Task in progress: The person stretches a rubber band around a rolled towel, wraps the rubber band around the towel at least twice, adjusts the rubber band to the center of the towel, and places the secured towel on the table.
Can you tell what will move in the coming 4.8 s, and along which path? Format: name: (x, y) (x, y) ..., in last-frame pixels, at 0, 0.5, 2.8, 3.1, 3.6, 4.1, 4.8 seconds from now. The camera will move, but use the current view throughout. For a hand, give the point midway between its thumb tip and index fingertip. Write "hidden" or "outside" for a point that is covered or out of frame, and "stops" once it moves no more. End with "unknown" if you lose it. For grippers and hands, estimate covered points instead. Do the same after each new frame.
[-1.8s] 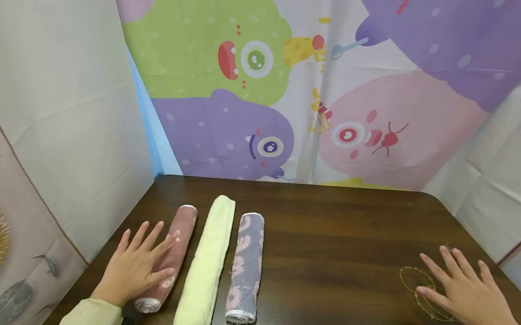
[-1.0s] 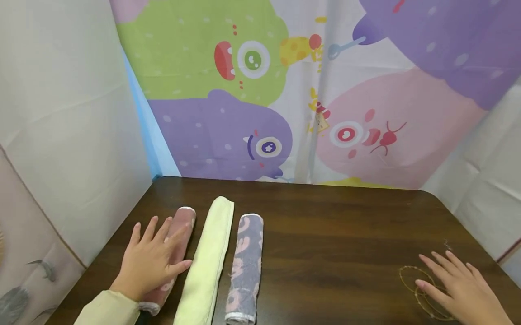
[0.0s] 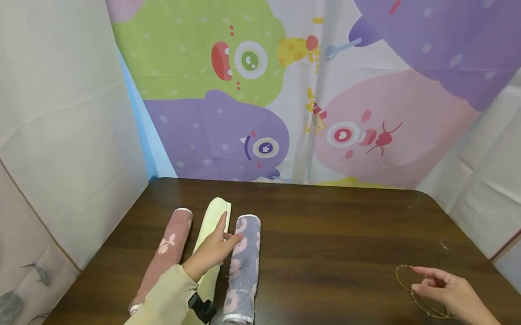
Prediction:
purple rolled towel with pink pattern: (244, 269) (244, 268) (256, 263) (260, 259) (264, 259) (271, 262) (280, 267)
yellow rubber band: (412, 279) (412, 279) (407, 277) (405, 276) (402, 272) (392, 252) (370, 238)
left hand: (232, 220) (239, 227) (259, 231) (261, 227) (267, 230) (276, 240) (284, 248)
right hand: (403, 271) (399, 276) (410, 280) (404, 279) (397, 273) (391, 245) (365, 225)

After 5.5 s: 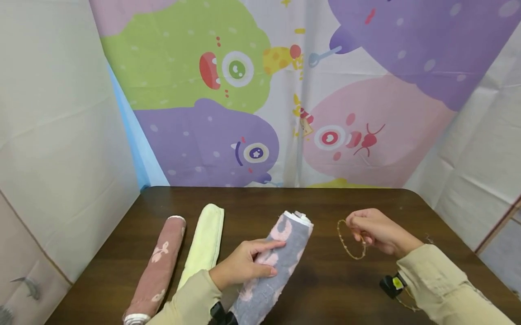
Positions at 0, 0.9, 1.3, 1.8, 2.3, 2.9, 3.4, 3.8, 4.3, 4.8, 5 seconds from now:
purple rolled towel with pink pattern: (274, 269) (281, 277) (277, 271) (274, 269) (277, 257) (282, 260) (286, 260) (285, 268) (280, 262) stops
yellow rubber band: (351, 239) (324, 231) (308, 224) (297, 221) (288, 208) (300, 217) (293, 212) (293, 228) (291, 219) stops
left hand: (278, 251) (290, 270) (289, 257) (286, 250) (281, 234) (285, 245) (285, 231) (286, 230) (276, 223) stops
right hand: (340, 223) (315, 222) (307, 222) (294, 221) (300, 214) (307, 219) (301, 225) (296, 228) (303, 223) (309, 217) (308, 224)

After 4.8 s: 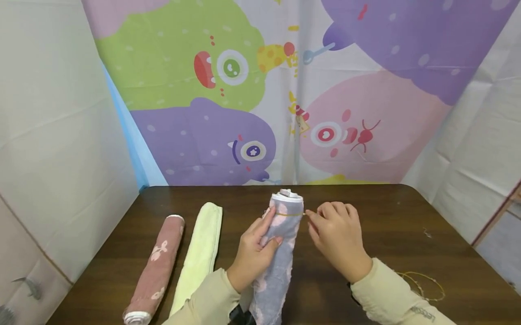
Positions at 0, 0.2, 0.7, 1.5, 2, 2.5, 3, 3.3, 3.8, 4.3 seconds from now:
purple rolled towel with pink pattern: (275, 259) (274, 257) (267, 256) (273, 262) (276, 264) (277, 265) (278, 270) (278, 276) (279, 281) (283, 281)
yellow rubber band: (291, 214) (290, 215) (279, 219) (297, 223) (296, 219) (295, 224) (304, 231) (308, 249) (314, 267) (310, 257)
left hand: (273, 220) (272, 218) (264, 218) (272, 224) (275, 225) (278, 228) (288, 236) (292, 248) (296, 259) (288, 259)
right hand: (305, 213) (304, 220) (299, 240) (317, 222) (311, 208) (301, 215) (299, 238) (300, 249) (303, 261) (309, 255)

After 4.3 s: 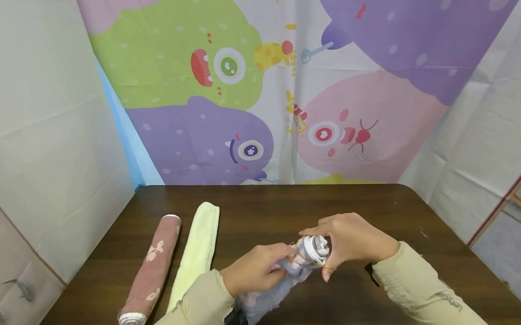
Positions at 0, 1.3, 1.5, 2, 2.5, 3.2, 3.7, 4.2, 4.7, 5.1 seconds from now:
purple rolled towel with pink pattern: (280, 282) (289, 261) (285, 256) (286, 256) (293, 251) (296, 246) (295, 255) (290, 265) (283, 268) (280, 269)
yellow rubber band: (308, 257) (295, 223) (283, 212) (269, 215) (266, 226) (272, 237) (268, 244) (270, 253) (269, 261) (269, 263)
left hand: (285, 259) (284, 229) (275, 216) (262, 213) (252, 216) (265, 233) (264, 233) (268, 234) (266, 247) (264, 246)
right hand: (307, 255) (298, 221) (290, 232) (286, 262) (300, 257) (306, 246) (293, 244) (269, 243) (271, 247) (273, 251)

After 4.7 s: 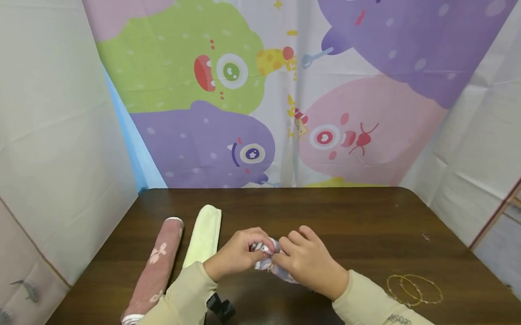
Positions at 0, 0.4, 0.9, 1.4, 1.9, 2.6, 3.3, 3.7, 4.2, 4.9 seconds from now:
purple rolled towel with pink pattern: (285, 270) (282, 271) (284, 270) (291, 264) (291, 254) (296, 282) (293, 283) (289, 293) (281, 285) (278, 272)
yellow rubber band: (271, 263) (271, 265) (278, 260) (297, 265) (295, 255) (275, 260) (271, 265) (271, 275) (275, 279) (272, 263)
left hand: (268, 249) (265, 248) (260, 246) (251, 238) (267, 232) (266, 240) (265, 240) (266, 242) (256, 230) (246, 224)
right hand: (273, 249) (275, 253) (279, 255) (294, 259) (279, 248) (271, 255) (275, 259) (277, 275) (287, 285) (275, 273)

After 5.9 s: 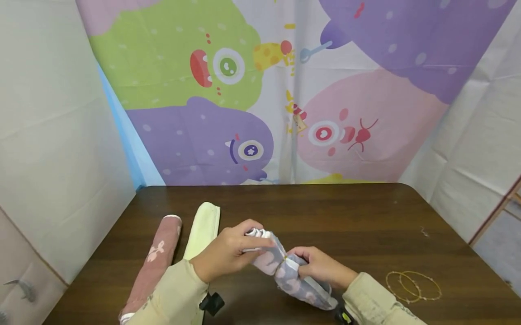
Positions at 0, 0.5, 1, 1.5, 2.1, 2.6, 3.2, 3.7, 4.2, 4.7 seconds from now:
purple rolled towel with pink pattern: (290, 272) (288, 280) (286, 282) (283, 284) (285, 281) (291, 275) (291, 271) (291, 281) (285, 278) (282, 286)
yellow rubber band: (280, 265) (277, 271) (274, 273) (278, 277) (285, 280) (292, 275) (292, 270) (291, 283) (284, 278) (280, 288)
left hand: (266, 242) (263, 240) (264, 240) (262, 238) (256, 234) (264, 224) (267, 228) (263, 235) (256, 234) (257, 237)
right hand: (286, 261) (278, 257) (276, 256) (285, 268) (299, 277) (298, 267) (295, 266) (292, 275) (285, 262) (282, 274)

